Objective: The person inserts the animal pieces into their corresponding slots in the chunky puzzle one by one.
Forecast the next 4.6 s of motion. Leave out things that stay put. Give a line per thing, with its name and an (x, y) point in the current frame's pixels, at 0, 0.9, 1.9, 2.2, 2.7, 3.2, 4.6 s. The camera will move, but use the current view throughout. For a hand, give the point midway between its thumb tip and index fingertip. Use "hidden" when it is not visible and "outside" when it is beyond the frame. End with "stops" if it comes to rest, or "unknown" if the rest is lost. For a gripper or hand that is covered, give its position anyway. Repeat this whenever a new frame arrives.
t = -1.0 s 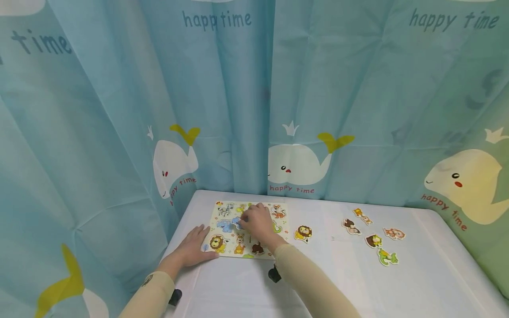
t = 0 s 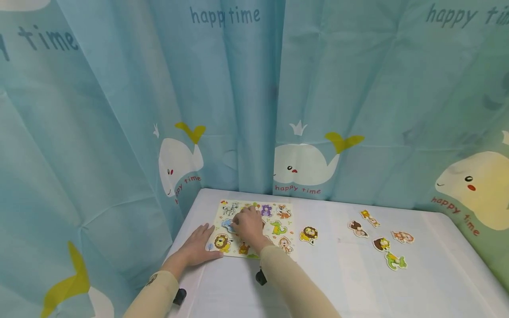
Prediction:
right hand: (232, 225) (229, 223) (229, 224) (229, 224) (230, 224) (238, 219) (279, 215)

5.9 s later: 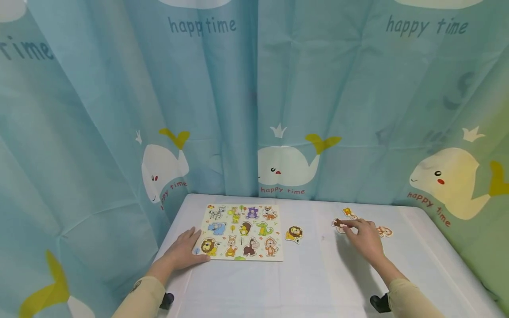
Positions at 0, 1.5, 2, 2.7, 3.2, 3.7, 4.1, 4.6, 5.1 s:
right hand: (345, 226) (367, 241) (365, 240) (365, 241) (364, 239) stops

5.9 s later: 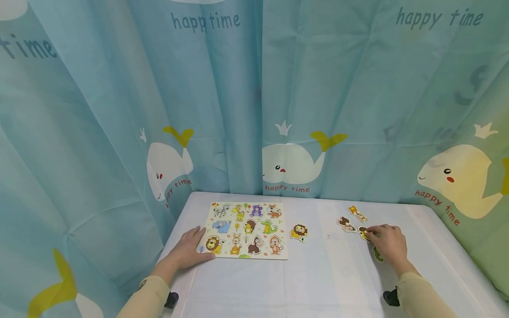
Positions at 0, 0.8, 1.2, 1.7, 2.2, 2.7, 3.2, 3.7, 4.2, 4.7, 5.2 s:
brown hedgehog puzzle piece: (364, 233) (347, 221) (331, 219) (302, 222) (278, 223) (262, 224) (251, 226) stops
right hand: (369, 235) (352, 224) (332, 220) (303, 222) (279, 223) (263, 224) (255, 224) (252, 226) stops

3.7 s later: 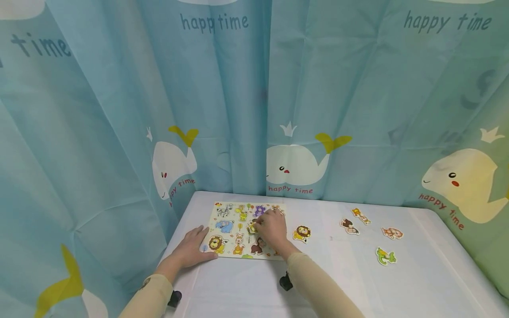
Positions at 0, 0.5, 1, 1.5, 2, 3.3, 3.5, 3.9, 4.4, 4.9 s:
right hand: (255, 226) (253, 228) (252, 228) (252, 228) (253, 227) (253, 228) (253, 227) (264, 213) (279, 212) (305, 217)

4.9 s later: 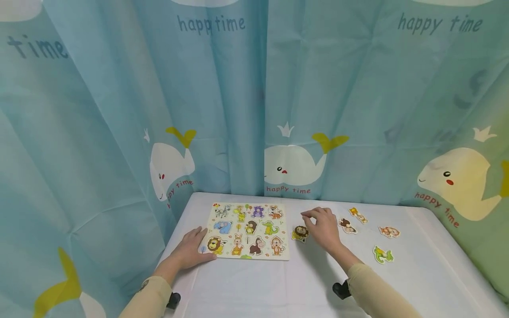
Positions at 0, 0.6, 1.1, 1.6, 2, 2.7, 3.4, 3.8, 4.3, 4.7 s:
green crocodile puzzle piece: (383, 255) (383, 255) (383, 255) (381, 256) (381, 255) (379, 255) (377, 251) (372, 250) stops
right hand: (303, 217) (360, 231) (387, 244) (388, 256) (388, 259) (387, 258) (386, 255) (377, 253) stops

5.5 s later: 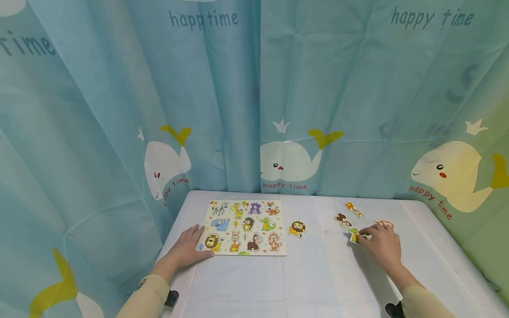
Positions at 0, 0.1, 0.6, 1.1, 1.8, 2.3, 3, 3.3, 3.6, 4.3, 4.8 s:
green crocodile puzzle piece: (355, 236) (349, 232) (324, 226) (302, 223) (284, 222) (275, 224) (268, 224) stops
right hand: (361, 239) (355, 236) (329, 226) (307, 223) (286, 223) (278, 224) (271, 224) stops

